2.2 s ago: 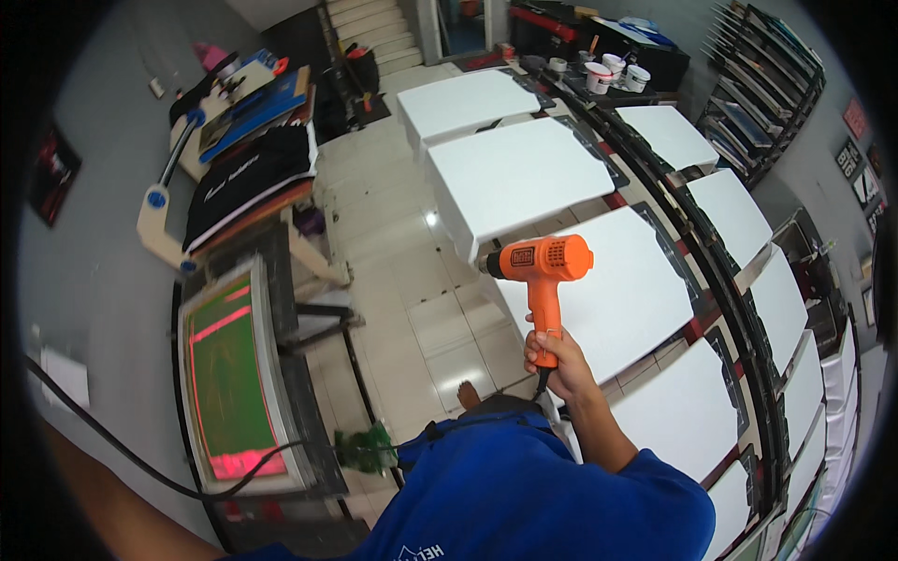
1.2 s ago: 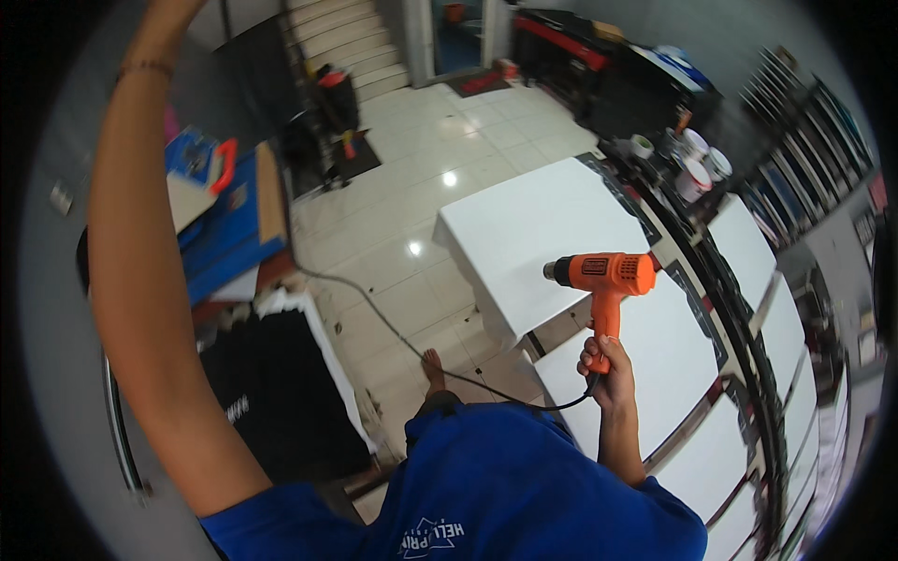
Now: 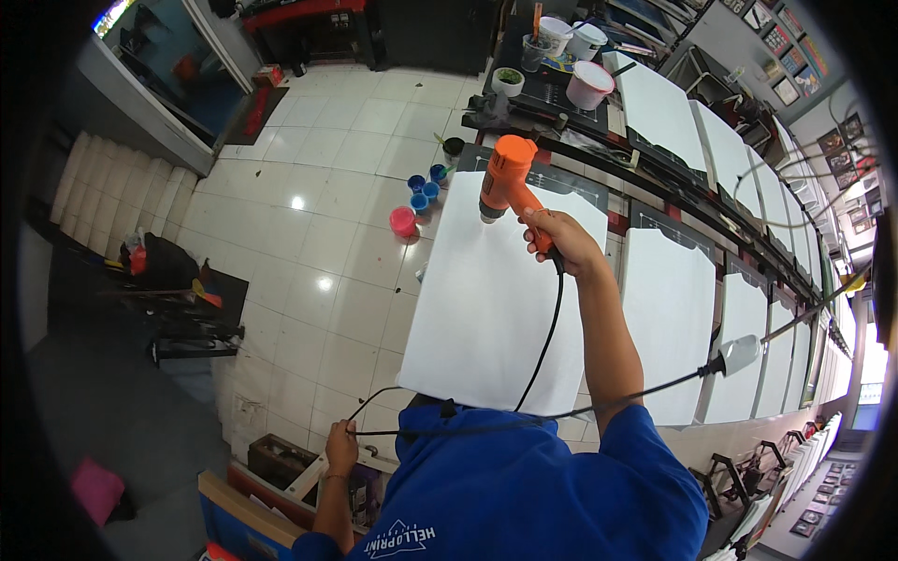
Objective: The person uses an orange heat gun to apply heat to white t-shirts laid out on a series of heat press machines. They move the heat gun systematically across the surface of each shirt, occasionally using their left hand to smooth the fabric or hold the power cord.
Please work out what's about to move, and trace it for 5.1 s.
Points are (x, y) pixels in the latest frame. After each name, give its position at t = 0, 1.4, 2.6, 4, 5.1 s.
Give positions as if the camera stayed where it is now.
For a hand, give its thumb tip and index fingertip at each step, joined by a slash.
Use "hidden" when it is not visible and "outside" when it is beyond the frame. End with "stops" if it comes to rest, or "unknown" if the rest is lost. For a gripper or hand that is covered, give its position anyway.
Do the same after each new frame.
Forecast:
orange heat gun: (515, 189) (498, 197) (530, 184) (476, 225) (541, 214)
black power cord: (470, 429) (525, 395) (529, 393) (522, 345) (501, 296)
left hand: (352, 422)/(350, 425) (393, 455)/(404, 483) (377, 436)/(375, 448) outside/(373, 560) (427, 324)/(416, 335)
right hand: (526, 210)/(525, 225) (512, 230)/(516, 242) (539, 216)/(539, 231) (491, 264)/(496, 275) (547, 252)/(545, 261)

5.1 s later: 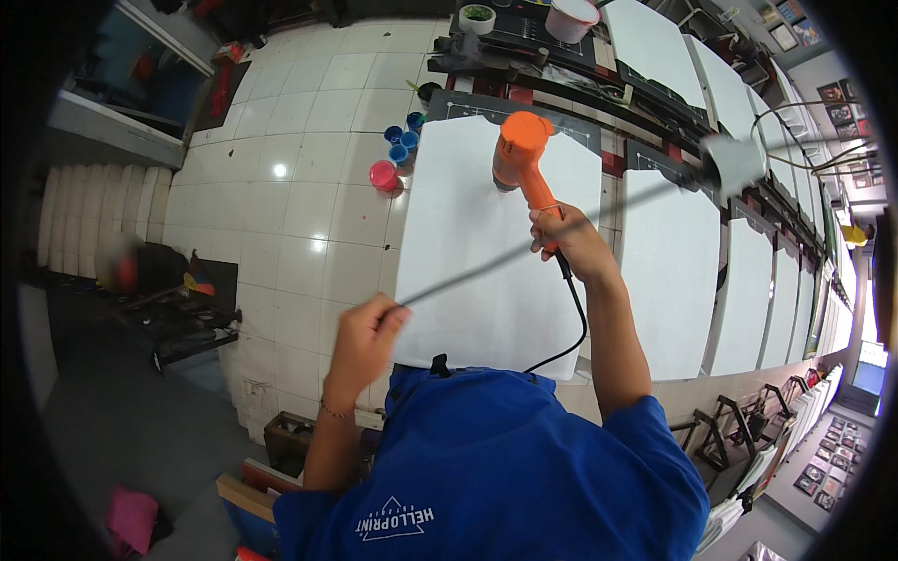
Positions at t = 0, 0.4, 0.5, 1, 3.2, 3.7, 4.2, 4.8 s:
orange heat gun: (525, 165) (545, 155) (544, 148) (540, 151) (611, 168) (613, 186) (607, 195) (610, 208)
black power cord: (484, 266) (446, 196) (441, 178) (450, 196) (510, 388) (510, 377) (510, 369) (510, 370)
left hand: (404, 309)/(395, 321) (344, 227)/(338, 246) (343, 218)/(339, 239) (337, 235)/(339, 250) (396, 429)/(408, 392) (391, 407)/(404, 392) (398, 400)/(404, 389) (398, 397)/(400, 390)
right hand: (534, 210)/(534, 218) (550, 194)/(549, 207) (550, 190)/(548, 204) (544, 197)/(544, 207) (606, 205)/(598, 212) (609, 224)/(603, 235) (604, 236)/(596, 245) (603, 248)/(593, 253)

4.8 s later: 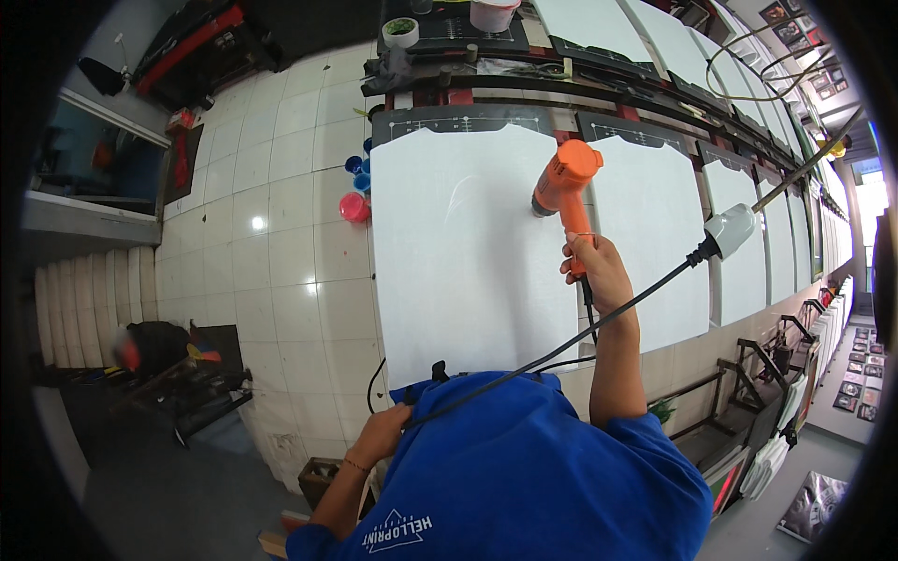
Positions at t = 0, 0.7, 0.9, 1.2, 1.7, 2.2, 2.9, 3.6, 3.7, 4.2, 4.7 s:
orange heat gun: (568, 189) (564, 208) (566, 212) (576, 235) (507, 233) (447, 229) (422, 259) (573, 243) (551, 240) (466, 249) (557, 253)
black power cord: (512, 373) (512, 369) (513, 368) (510, 364) (500, 373) (492, 378) (487, 378) (483, 370) stops
left hand: (408, 424)/(409, 417) (415, 424)/(411, 415) (414, 424)/(412, 415) (413, 425)/(414, 416) (404, 438)/(405, 426) (385, 435)/(389, 422) (384, 428)/(388, 413) stops
right hand: (569, 232)/(562, 240) (578, 250)/(570, 254) (578, 259)/(573, 267) (581, 281)/(578, 290) (519, 281)/(517, 286) (463, 279)/(466, 284) (448, 310)/(453, 315) (574, 285)/(568, 292) (553, 287)/(550, 292) (488, 304)/(486, 306) (561, 302)/(551, 297)

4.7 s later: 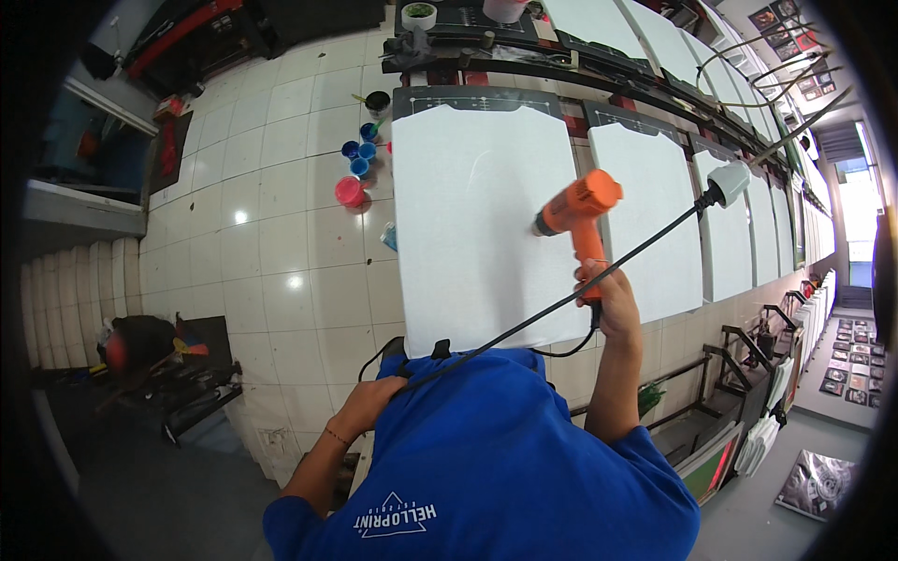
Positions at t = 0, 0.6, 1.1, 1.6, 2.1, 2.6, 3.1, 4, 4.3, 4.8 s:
orange heat gun: (582, 216) (530, 218) (586, 225) (475, 231) (607, 236) (467, 235) (584, 237) (460, 243) (465, 258) (480, 249)
black power cord: (505, 335) (505, 336) (506, 331) (505, 335) (508, 334) (504, 332) (506, 332) (536, 362) stops
left hand: (403, 399)/(407, 387) (404, 400)/(408, 386) (405, 399)/(408, 386) (404, 399)/(407, 388) (406, 398)/(408, 386) (403, 400)/(407, 385) (409, 402)/(411, 390) (425, 430)/(429, 419) (432, 426)/(437, 416) (432, 427)/(438, 416)
right hand: (589, 259)/(576, 258) (553, 266)/(542, 268) (592, 268)/(581, 270) (505, 279)/(499, 284) (612, 276)/(603, 283) (496, 282)/(490, 284) (597, 280)/(585, 280) (490, 292)/(488, 297) (498, 306)/(498, 311) (512, 299)/(511, 303)

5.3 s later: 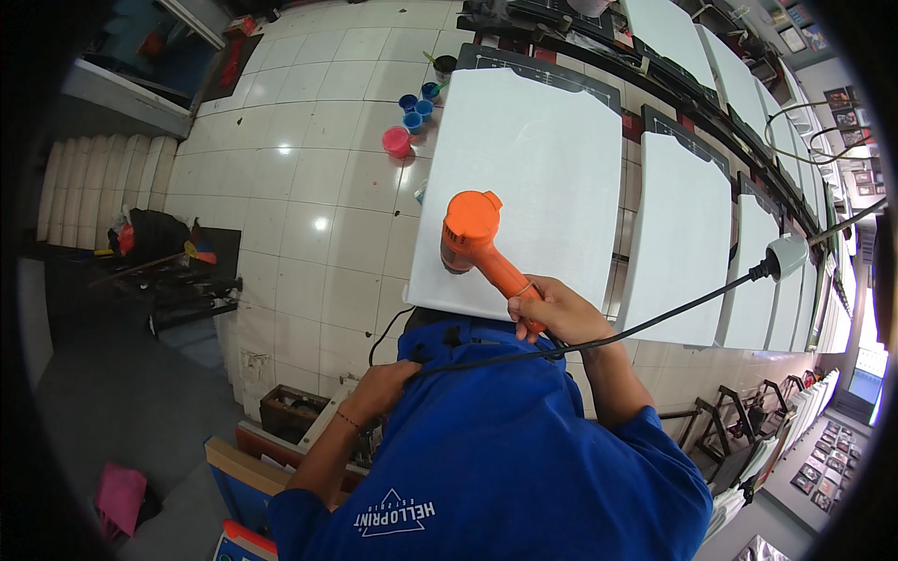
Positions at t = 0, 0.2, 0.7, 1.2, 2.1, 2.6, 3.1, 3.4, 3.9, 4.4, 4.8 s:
orange heat gun: (476, 243) (489, 241) (520, 189) (526, 209) (542, 174) (542, 238) (559, 169) (552, 241) (580, 172) (568, 220) (578, 213)
black power cord: (540, 353) (539, 352) (538, 339) (459, 257) (482, 139) (508, 137) (523, 125) (526, 125) (540, 130) stops
left hand: (407, 380)/(419, 368) (406, 380)/(417, 368) (402, 387)/(410, 373) (346, 308)/(342, 305) (397, 189)/(399, 199) (434, 168)/(433, 162) (452, 155)/(451, 140) (461, 171)/(446, 140) (478, 250)/(469, 211) (491, 227)/(485, 190) (490, 233)/(490, 195)
right hand: (509, 301)/(508, 305) (522, 295)/(521, 300) (539, 246)/(537, 254) (545, 266)/(543, 274) (552, 230)/(548, 240) (555, 297)/(550, 304) (560, 225)/(555, 235) (561, 302)/(557, 309) (579, 228)/(572, 238) (575, 280)/(568, 288) (583, 269)/(575, 278)

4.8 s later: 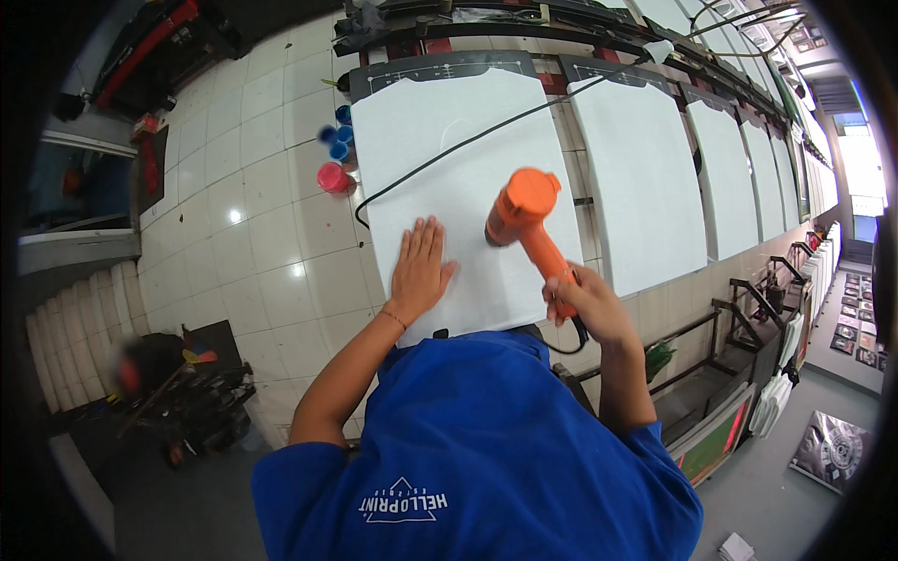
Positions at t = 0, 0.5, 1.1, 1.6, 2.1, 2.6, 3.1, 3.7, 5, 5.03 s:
orange heat gun: (526, 220) (528, 243) (531, 181) (545, 263) (544, 219) (554, 218) (561, 221) (579, 252) (600, 263) (597, 262)
right hand: (550, 279)/(545, 285) (553, 302)/(551, 308) (548, 239)/(544, 247) (568, 321)/(561, 327) (561, 277)/(553, 282) (568, 279)/(561, 285) (575, 283)/(566, 286) (590, 314)/(580, 314) (606, 318)/(596, 320) (606, 318)/(596, 320)

